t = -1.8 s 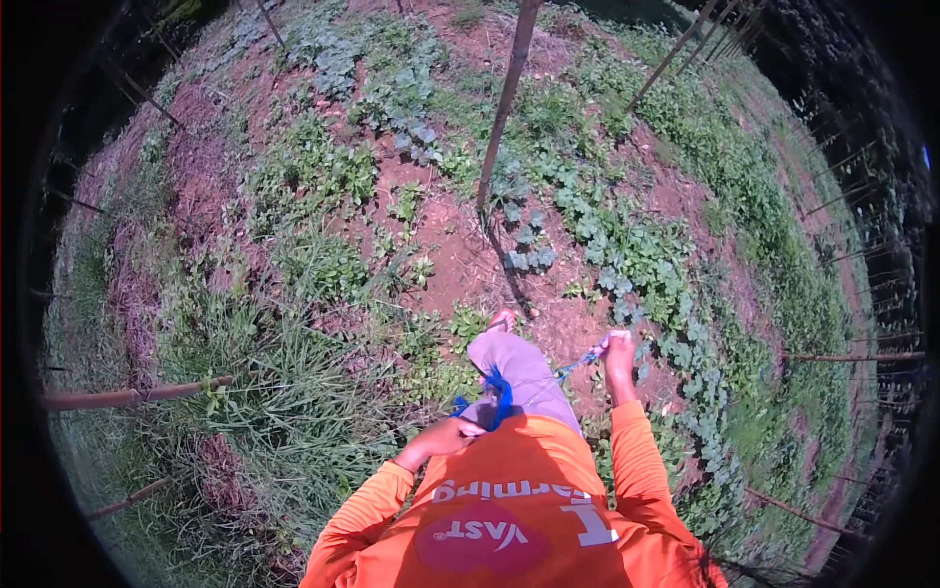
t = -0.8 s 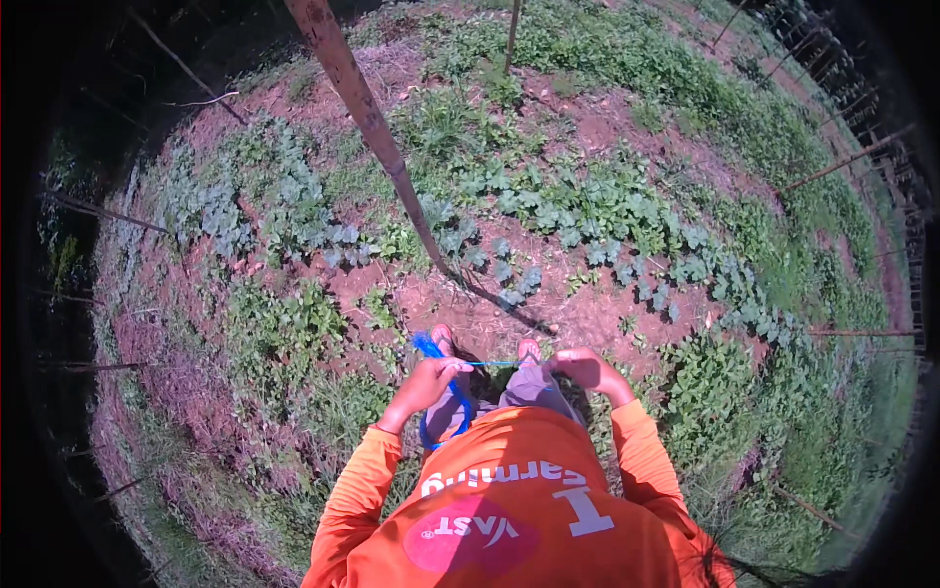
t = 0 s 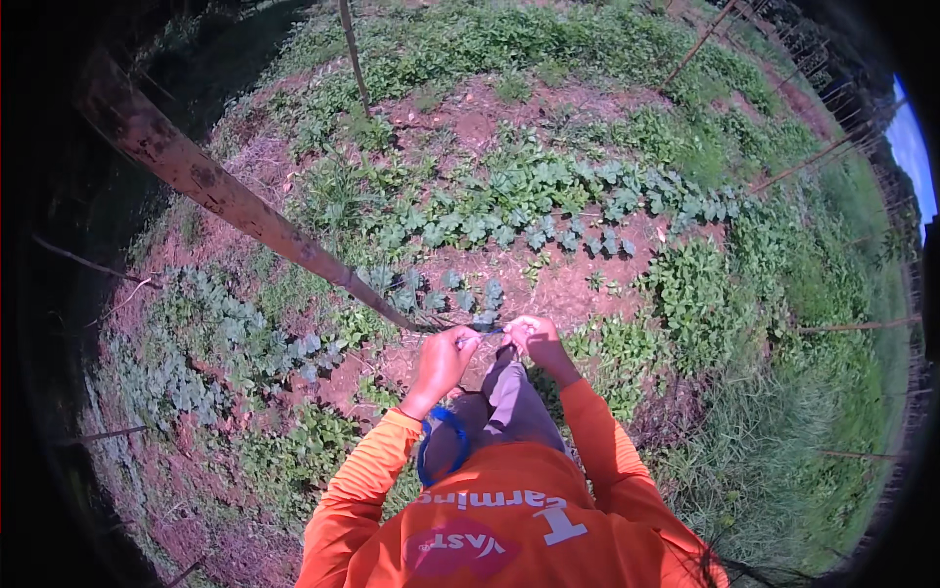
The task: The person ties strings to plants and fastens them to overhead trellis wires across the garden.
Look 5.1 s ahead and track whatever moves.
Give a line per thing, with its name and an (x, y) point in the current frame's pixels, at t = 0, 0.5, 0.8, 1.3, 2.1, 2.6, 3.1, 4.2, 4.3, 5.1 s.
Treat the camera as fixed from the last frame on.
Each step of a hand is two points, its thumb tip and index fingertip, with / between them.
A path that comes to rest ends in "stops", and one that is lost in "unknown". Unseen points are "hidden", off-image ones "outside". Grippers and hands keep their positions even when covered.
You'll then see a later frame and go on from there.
blue string: (491, 329) (490, 254) (495, 252) (476, 254) (493, 258) (504, 259) (644, 166) hidden hidden outside
left hand: (473, 337)/(470, 332) (488, 235)/(477, 240) (489, 242)/(482, 243) (483, 260)/(477, 263) (487, 260)/(487, 261) (487, 287)/(487, 289) (496, 241)/(515, 223) unknown
right hand: (507, 331)/(504, 332) (492, 253)/(489, 245) (514, 262)/(511, 260) (491, 244)/(491, 242) (507, 257)/(504, 253) (518, 263)/(516, 265) (669, 156)/(665, 164) unknown

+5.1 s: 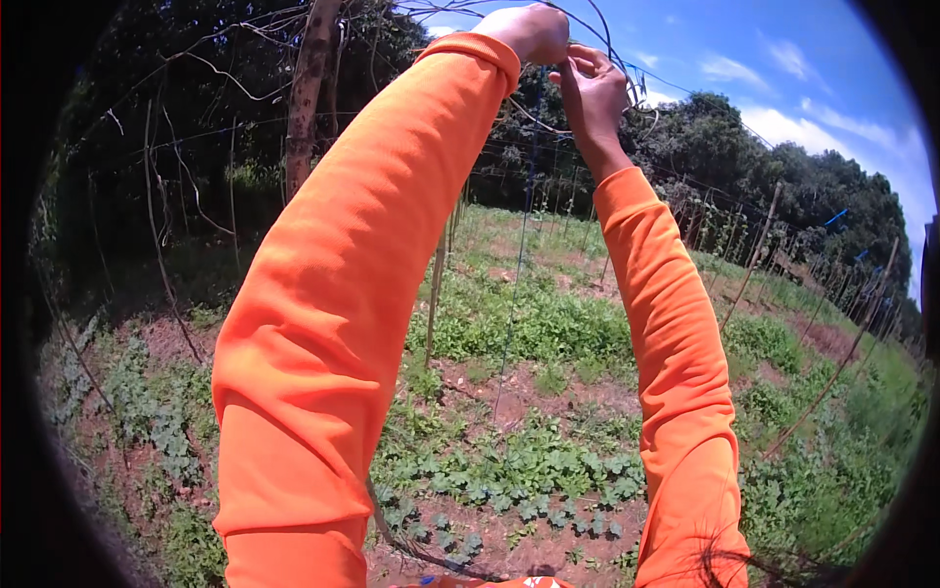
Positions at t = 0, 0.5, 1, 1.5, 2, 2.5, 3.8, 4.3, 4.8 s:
blue string: hidden hidden hidden hidden hidden hidden hidden (426, 557) (182, 505)
left hand: (567, 37)/(565, 10) (559, 59)/(548, 36) (576, 45)/(568, 48) (556, 38)/(556, 40) (550, 41)/(551, 30) (464, 535)/(480, 536) outside outside (175, 505)/(183, 503)
right hand: (557, 48)/(566, 51) (582, 63)/(579, 63) (566, 21)/(551, 14) (555, 4)/outside (556, 4)/outside (546, 284)/(543, 264) (278, 556)/(279, 558) (446, 522)/(453, 526) (188, 506)/(190, 512)

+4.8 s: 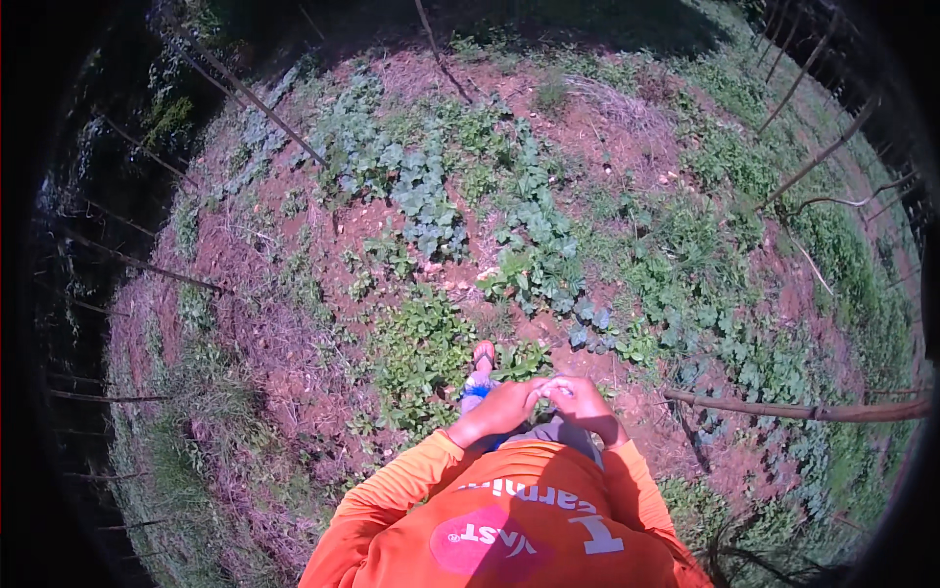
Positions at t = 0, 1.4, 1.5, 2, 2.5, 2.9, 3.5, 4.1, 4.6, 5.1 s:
blue string: (540, 388) (568, 366) (578, 362) (635, 304) (645, 328) (647, 322) (632, 310) (638, 321) (644, 341) (739, 379)
left hand: (536, 398)/(543, 385) (567, 374)/(581, 364) (591, 363)/(590, 358) (639, 295)/(633, 289) (645, 311)/(638, 311) (636, 325)/(633, 325) (633, 314)/(633, 315) (630, 311)/(627, 308) (577, 369)/(571, 370) (673, 235)/(691, 237)
right hand: (554, 393)/(547, 395) (559, 379)/(560, 366) (571, 361)/(569, 353) (637, 318)/(640, 309) (644, 346)/(647, 345) (655, 321)/(655, 322) (666, 312)/(673, 310) (640, 328)/(642, 333) (641, 353)/(633, 344) (846, 355)/(846, 360)

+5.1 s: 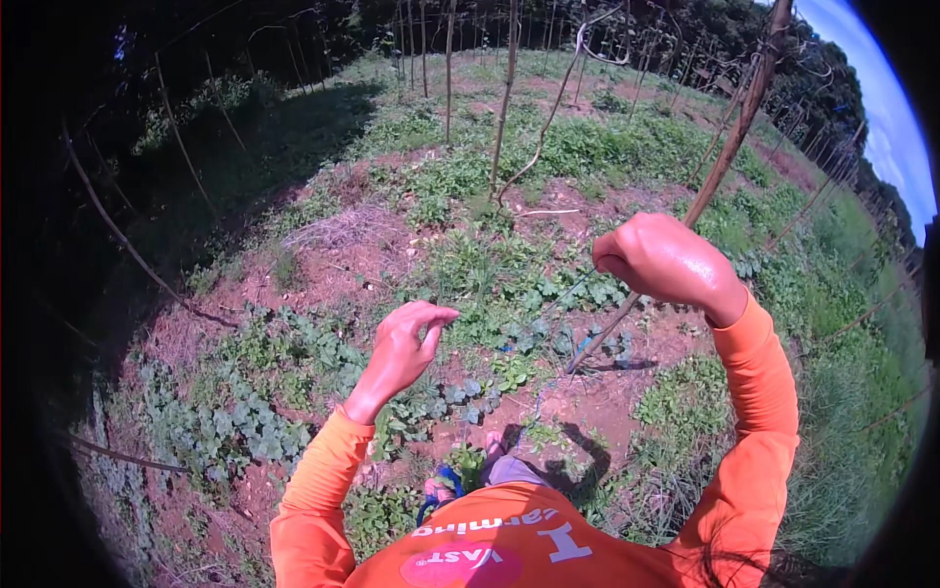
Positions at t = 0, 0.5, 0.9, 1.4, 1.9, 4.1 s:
blue string: (566, 353) outside outside (515, 66) (517, 85) hidden

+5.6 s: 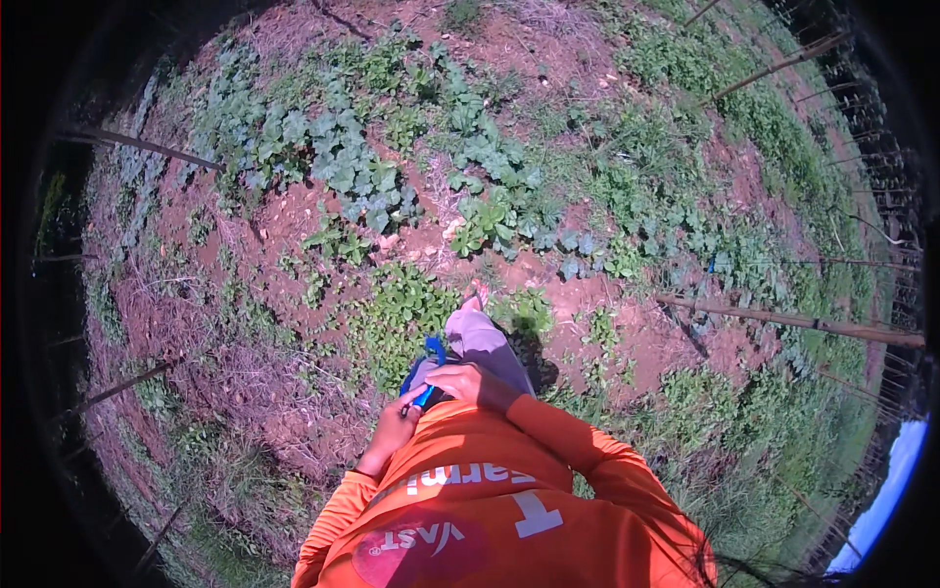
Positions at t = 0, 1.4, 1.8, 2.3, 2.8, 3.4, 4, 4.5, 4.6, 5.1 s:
blue string: (426, 395) (360, 321) (365, 261) (436, 177) (485, 183) (503, 175) (501, 163) (497, 191) (495, 194) (546, 234)
left hand: (417, 408)/(422, 389) (335, 327)/(350, 322) (257, 227)/(263, 230) (432, 148)/(434, 150) (488, 177)/(479, 159) (498, 187)/(492, 185) (495, 169)/(492, 168) (489, 175)/(484, 172) (488, 181)/(479, 178) (500, 85)/(543, 73)
right hand: (438, 389)/(429, 382) (365, 339)/(368, 332) (481, 305)/(477, 302) (470, 206)/(469, 200) (498, 182)/(497, 179) (515, 169)/(517, 171) (516, 164)/(520, 163) (503, 197)/(504, 198) (514, 209)/(513, 216) (670, 161)/(648, 178)

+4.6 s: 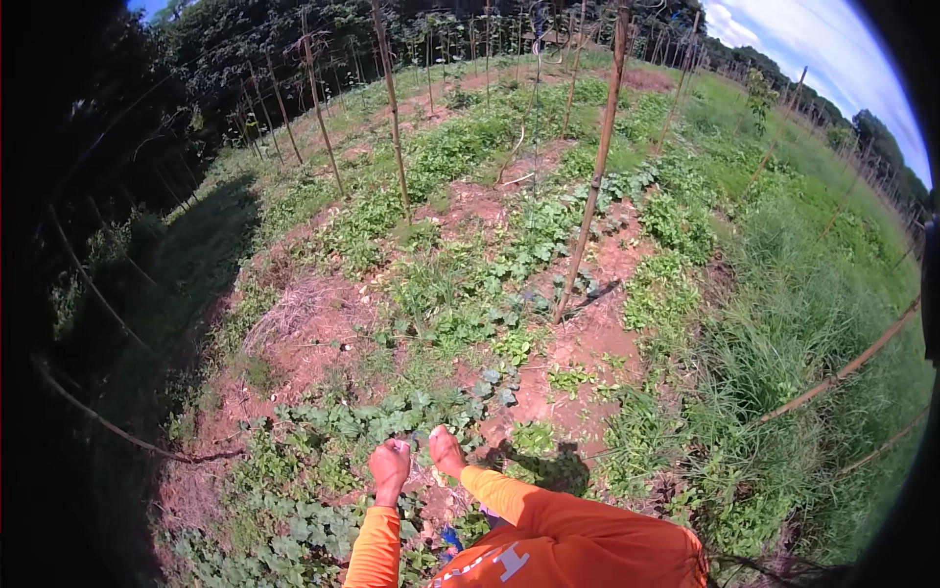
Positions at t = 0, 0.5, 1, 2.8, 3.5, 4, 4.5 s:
blue string: (414, 440) (436, 434) hidden (211, 113) (191, 123) hidden hidden
left hand: (402, 442)/(398, 447) (350, 431)/(351, 412) unknown
right hand: (430, 431)/(435, 434) (412, 358)/(420, 368) unknown

